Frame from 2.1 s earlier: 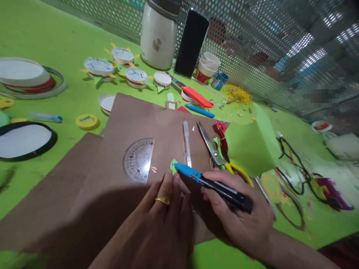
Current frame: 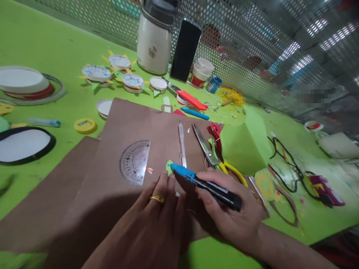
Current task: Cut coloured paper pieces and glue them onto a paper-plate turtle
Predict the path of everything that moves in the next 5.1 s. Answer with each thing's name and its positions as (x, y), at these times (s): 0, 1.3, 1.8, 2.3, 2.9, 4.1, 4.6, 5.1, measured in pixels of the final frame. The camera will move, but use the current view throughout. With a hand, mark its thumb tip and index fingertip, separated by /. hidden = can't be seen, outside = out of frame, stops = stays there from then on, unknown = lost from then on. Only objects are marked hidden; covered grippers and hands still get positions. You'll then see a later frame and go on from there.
blue and black marker pen: (205, 186) (339, 81) (236, 65) (222, 78) (228, 78) stops
small green paper turtle head: (169, 167) (169, 167) (169, 167) (169, 167) (168, 168) (186, 188) (196, 209) (210, 217)
left hand: (185, 225)/(188, 200) (174, 212)/(174, 194) unknown
right hand: (199, 197)/(199, 178) (347, 77)/(321, 77) (239, 52)/(239, 54) (235, 70)/(236, 71) (169, 174)/(169, 168) (192, 181)/(199, 176) (203, 204)/(202, 188) (235, 219)/(218, 200)

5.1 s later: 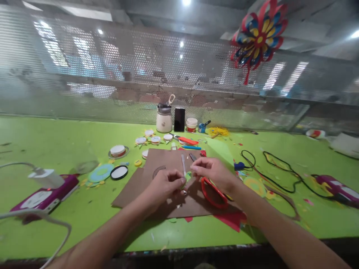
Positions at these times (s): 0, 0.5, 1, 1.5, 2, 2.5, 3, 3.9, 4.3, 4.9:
small green paper turtle head: (188, 176) (180, 151) (189, 160) (186, 162) (182, 161) (184, 161) (189, 157) hidden hidden hidden
light green paper sheet: (220, 150) (220, 150) (220, 150) (220, 150) (220, 150) (220, 150) (204, 169) (214, 174) (216, 173) (218, 177)
left hand: (189, 178)/(185, 185) (185, 159)/(179, 160) (192, 167)/(187, 167) (189, 167)/(186, 166) (185, 168)/(182, 167) (188, 167)/(184, 166) (193, 166)/(195, 167) (206, 178)/(209, 179) (206, 168)/(205, 171) (207, 177)/(207, 182)
right hand: (191, 169)/(192, 172) (211, 159)/(213, 164) (215, 164)/(207, 170) (212, 167)/(212, 177) (231, 228)/(231, 226) (245, 168)/(239, 170) (217, 179)/(210, 176) (204, 145)/(205, 143) (208, 150)/(206, 148) (206, 146)/(206, 146)

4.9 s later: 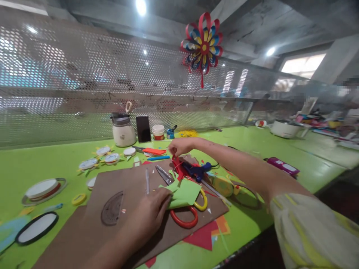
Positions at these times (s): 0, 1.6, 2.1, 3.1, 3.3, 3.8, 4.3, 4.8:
small green paper turtle head: hidden hidden hidden hidden (113, 153) (115, 159) (122, 176) (136, 181)
light green paper sheet: (184, 194) (181, 215) (181, 215) outside (176, 227) (109, 233) (81, 229) (81, 229)
red paper scrap: (177, 164) (171, 160) (155, 154) (141, 158) (127, 150) (131, 155) (135, 171) (148, 176)
left hand: (171, 198)/(174, 204) (169, 163)/(173, 161) (152, 162)/(153, 165) (136, 166)/(136, 167) (119, 157)/(121, 158) (120, 167)/(122, 165) (126, 182)/(127, 179) (143, 188)/(146, 189)
right hand: (172, 157)/(173, 156) (162, 151)/(163, 150) (168, 154)/(168, 153) (201, 227)/(190, 226) (199, 203)/(191, 201) (126, 198)/(125, 197) (198, 177)/(194, 179) (190, 211)/(179, 191)

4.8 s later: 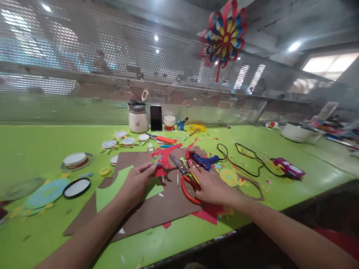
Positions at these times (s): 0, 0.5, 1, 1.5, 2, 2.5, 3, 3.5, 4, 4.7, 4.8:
small green paper turtle head: (155, 160) (147, 158) (151, 159) (154, 159) (155, 160) (154, 160) (157, 161) (161, 165) stops
red paper scrap: (164, 158) (155, 155) (157, 157) (159, 158) (160, 158) (160, 160) (160, 162) (161, 167) (161, 166) (164, 167) (164, 168)
scissors with red and yellow handles: (185, 173) (192, 158) (183, 165) (182, 167) (182, 168) (185, 169) (185, 179) (180, 177) (180, 176) (200, 177) (200, 177)
left hand: (161, 166)/(163, 168) (153, 161)/(157, 162) (156, 163)/(162, 164) (158, 163)/(164, 164) (159, 164)/(167, 165) (158, 164)/(166, 167) (160, 166)/(164, 170) (162, 170)/(166, 173) stops
right hand: (198, 191)/(188, 174) (202, 180)/(196, 171) (192, 184)/(186, 175) (190, 188)/(181, 171) (190, 187)/(181, 170) (190, 186)/(184, 175) (200, 205)/(195, 202) (190, 204)/(187, 198) (184, 197)/(185, 198) (204, 191)/(206, 186) (202, 190)/(205, 186)

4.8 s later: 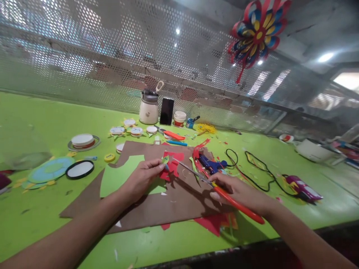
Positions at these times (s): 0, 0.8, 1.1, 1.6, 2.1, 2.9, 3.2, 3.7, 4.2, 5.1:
small green paper turtle head: (165, 160) (165, 160) (165, 160) (165, 161) (165, 161) (166, 160) (164, 159) (155, 152) (160, 155) (161, 154)
red paper scrap: (171, 164) (171, 165) (171, 165) (170, 166) (169, 168) (172, 168) (171, 168) (164, 161) stops
left hand: (168, 165)/(172, 170) (168, 166)/(170, 170) (167, 167)/(170, 170) (168, 167)/(170, 170) (168, 167)/(169, 171) (169, 164)/(173, 171) (166, 164)/(167, 167) (159, 157)/(160, 158) (165, 161)/(168, 166) (165, 159)/(169, 165)
right hand: (209, 196)/(212, 192) (210, 199)/(212, 195) (210, 198)/(213, 194) (210, 199)/(213, 196) (209, 198)/(210, 199) (214, 194)/(214, 186) (188, 163)/(185, 163) (178, 170)/(177, 167) (168, 164)/(163, 160) (169, 151)/(168, 154)

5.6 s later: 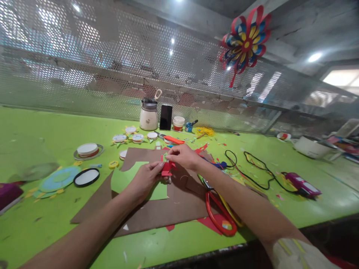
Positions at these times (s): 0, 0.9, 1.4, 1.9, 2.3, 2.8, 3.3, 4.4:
red paper scrap: (167, 167) (166, 169) (166, 165) (167, 165) (168, 167) (167, 167) hidden (180, 159)
right hand: (166, 157)/(168, 161) (169, 164)/(169, 166) (193, 156)/(193, 159) (186, 157)/(185, 160) (169, 160)/(168, 162) (170, 161)/(168, 163) (204, 156)/(201, 159) (185, 159)/(186, 163)

